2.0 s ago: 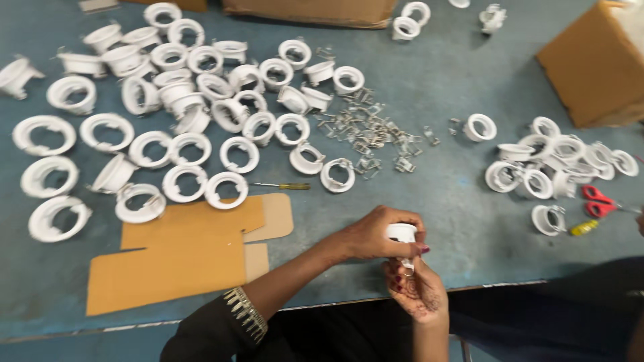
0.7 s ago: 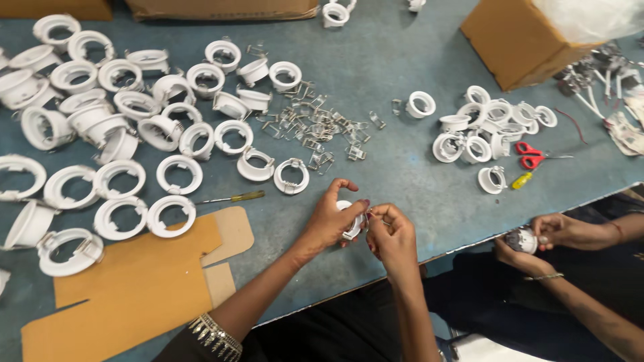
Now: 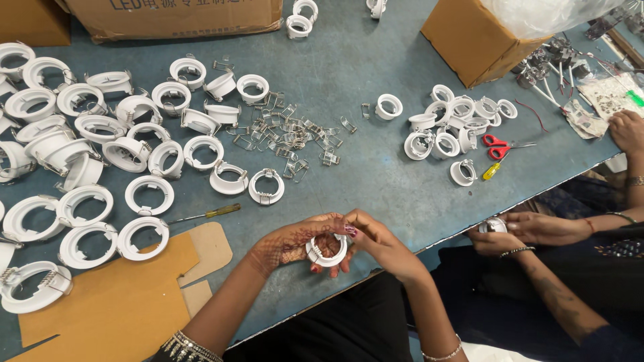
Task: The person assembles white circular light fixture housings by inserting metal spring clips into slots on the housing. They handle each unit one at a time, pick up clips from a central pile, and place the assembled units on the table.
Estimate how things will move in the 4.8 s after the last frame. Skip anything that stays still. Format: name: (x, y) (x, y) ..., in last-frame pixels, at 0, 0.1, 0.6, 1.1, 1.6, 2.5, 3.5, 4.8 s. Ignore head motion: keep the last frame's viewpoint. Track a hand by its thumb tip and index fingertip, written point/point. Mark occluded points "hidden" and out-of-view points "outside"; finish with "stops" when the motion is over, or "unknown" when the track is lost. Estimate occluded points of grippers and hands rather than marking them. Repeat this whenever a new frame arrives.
white circular fixture housing: (327, 248) (326, 248) (332, 227) (338, 234) (341, 228) (342, 225) (199, 251) (189, 238)
metal spring clip: (348, 230) (348, 230) (349, 224) (353, 226) (355, 221) (355, 219) hidden hidden
left hand: (345, 223)/(349, 230) (344, 225)/(344, 226) (348, 216)/(345, 219) (349, 221)/(350, 228) (348, 225)/(349, 216) (347, 221)/(348, 209) (214, 258)/(202, 227) (201, 204)/(186, 201)
right hand: (350, 233)/(339, 231) (349, 236)/(341, 234) (353, 222)/(352, 231) (355, 230)/(357, 234) (361, 218)/(358, 215) (362, 230)/(362, 217) (361, 228)/(351, 219) (344, 169)/(336, 165)

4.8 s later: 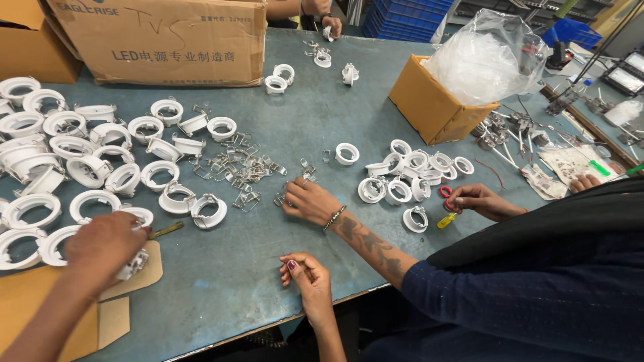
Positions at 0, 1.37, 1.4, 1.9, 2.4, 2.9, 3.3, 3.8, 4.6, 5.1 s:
white circular fixture housing: (372, 190) (372, 190) (372, 190) (372, 190) (372, 190) (372, 190) (372, 190) (351, 202) (290, 241) (278, 234)
left hand: (149, 230)/(137, 228) (296, 262)/(291, 257) (296, 263)/(291, 258) (297, 263)/(292, 257) (297, 261)/(313, 244) (332, 216)/(434, 225) (271, 191)/(344, 220) (269, 204)/(279, 204) (300, 236)/(303, 217) (270, 211)/(286, 219)
right hand: (296, 209)/(287, 205) (303, 265)/(299, 259) (303, 264)/(299, 258) (304, 261)/(300, 256) (310, 263)/(307, 258) (442, 180)/(436, 186) (364, 222)/(375, 213) (351, 214)/(356, 207) (307, 217)/(306, 232) (287, 181)/(290, 172)

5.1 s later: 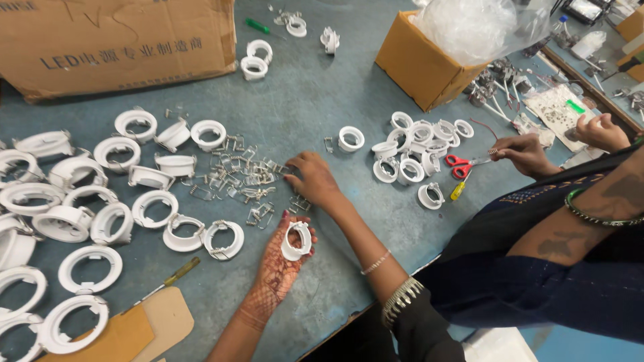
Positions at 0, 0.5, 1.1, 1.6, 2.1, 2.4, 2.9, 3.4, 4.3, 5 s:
white circular fixture housing: (296, 240) (306, 246) (323, 253) (331, 263) (324, 264) (309, 248) (321, 247) (317, 256) stops
metal spring clip: hidden (327, 231) (336, 245) (344, 257) (337, 253) (345, 254) (332, 263) (340, 280) (340, 299) (339, 283)
left hand: (284, 218)/(303, 223) (305, 228)/(313, 234) (332, 260)/(331, 263) (335, 254)/(335, 262) (324, 244)/(327, 250) (293, 224)/(313, 231) (309, 233)/(328, 226) (310, 234)/(336, 253) (347, 278)/(338, 268) (343, 261)/(330, 247)
right hand: (290, 176)/(291, 165) (335, 243)/(334, 228) (343, 259)/(342, 254) (348, 260)/(349, 254) (336, 264)/(342, 248) (345, 264)/(339, 255) (337, 272)/(331, 263) (345, 287)/(336, 287) (349, 288)/(334, 288) (340, 273)/(334, 271)

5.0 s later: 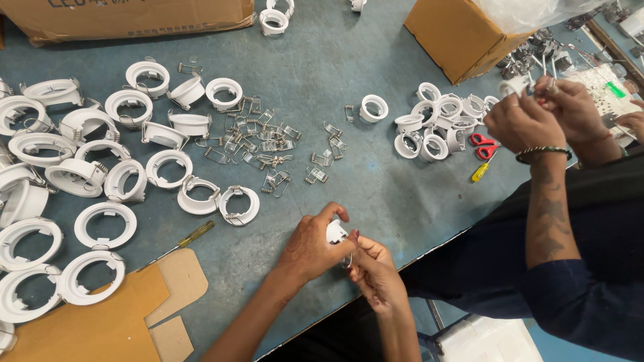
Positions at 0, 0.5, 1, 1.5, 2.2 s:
white circular fixture housing: (336, 233) (334, 241) (333, 260) (335, 239) (334, 243)
metal spring clip: (349, 257) (351, 230) (357, 238) (353, 232) (351, 232)
left hand: (357, 236)/(343, 221) (350, 223)/(341, 206) (355, 234)/(362, 241) (353, 225)/(350, 225) (354, 227)/(350, 237)
right hand: (351, 248)/(344, 245) (353, 234)/(350, 228) (356, 238)/(345, 230) (355, 233)/(352, 237) (353, 235)/(356, 238)

